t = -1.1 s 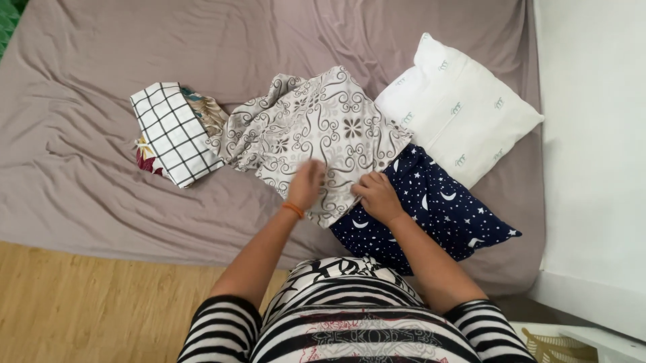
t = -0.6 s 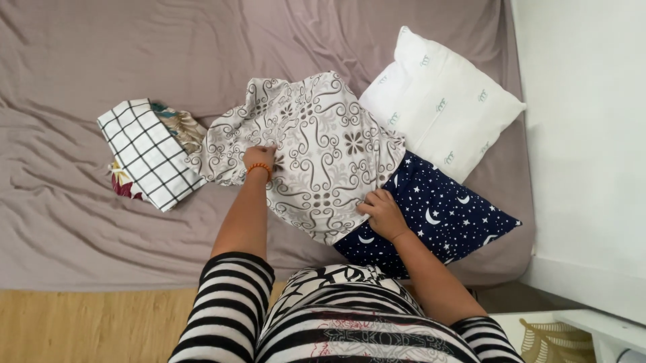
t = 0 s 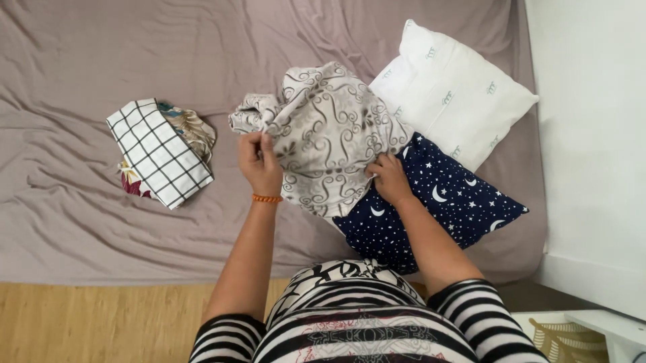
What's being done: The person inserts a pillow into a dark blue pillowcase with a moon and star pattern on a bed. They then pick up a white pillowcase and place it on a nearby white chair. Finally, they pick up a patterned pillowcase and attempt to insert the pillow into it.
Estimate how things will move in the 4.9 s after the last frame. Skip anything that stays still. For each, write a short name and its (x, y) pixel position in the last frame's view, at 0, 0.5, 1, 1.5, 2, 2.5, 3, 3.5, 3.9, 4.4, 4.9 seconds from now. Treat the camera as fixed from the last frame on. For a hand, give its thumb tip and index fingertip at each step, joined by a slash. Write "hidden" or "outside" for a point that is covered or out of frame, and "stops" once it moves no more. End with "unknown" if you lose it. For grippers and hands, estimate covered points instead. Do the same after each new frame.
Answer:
grey swirl-patterned pillowcase: (323, 136) (317, 137) (313, 136) (298, 146) (273, 151) (261, 145) (288, 165) (286, 138) (277, 133) (232, 79) (261, 159)
navy moon-and-star pillow: (432, 205) (432, 205) (436, 200) (415, 220) (379, 206) (358, 211) (372, 224) (362, 222) (349, 219) (417, 128) (378, 139)
left hand: (266, 134)/(265, 137) (343, 205)/(335, 195) (322, 200)/(321, 194) (355, 172)/(355, 159) (304, 196)/(302, 193) (318, 151)/(311, 132) (372, 179)/(378, 167) (331, 187)/(337, 166) (323, 156)/(324, 147) (318, 131)/(316, 114) (345, 198)/(344, 191)
right hand: (378, 176)/(368, 173) (379, 189)/(373, 189) (356, 201)/(347, 171) (356, 128)/(356, 111) (328, 173)/(326, 154) (353, 162)/(354, 156) (344, 185)/(338, 171) (357, 193)/(377, 156) (348, 179)/(348, 170) (369, 94)/(344, 97) (385, 205)/(368, 184)

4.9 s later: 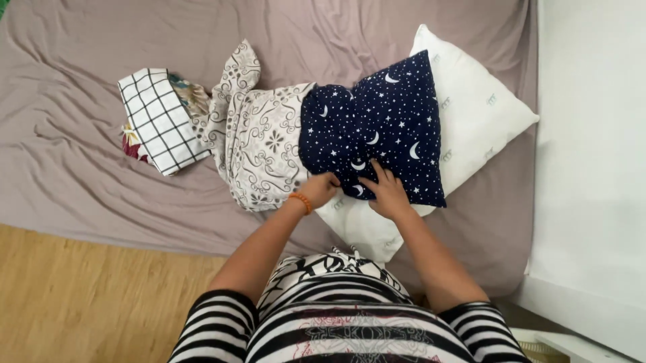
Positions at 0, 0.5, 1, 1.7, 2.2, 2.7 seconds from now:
grey swirl-patterned pillowcase: (260, 139) (260, 142) (272, 164) (261, 203) (257, 206) (239, 156)
navy moon-and-star pillow: (376, 133) (383, 137) (387, 139) (367, 146) (376, 167) (373, 164)
left hand: (336, 190)/(336, 183) (308, 170)/(300, 171) (385, 173)/(372, 181) (295, 135)/(266, 127) (279, 150)/(276, 150) (325, 133)/(324, 134)
right hand: (373, 202)/(360, 180) (351, 166)/(352, 137) (366, 161)/(356, 157) (342, 210)/(333, 196) (319, 172)/(324, 132) (323, 153)/(318, 148)

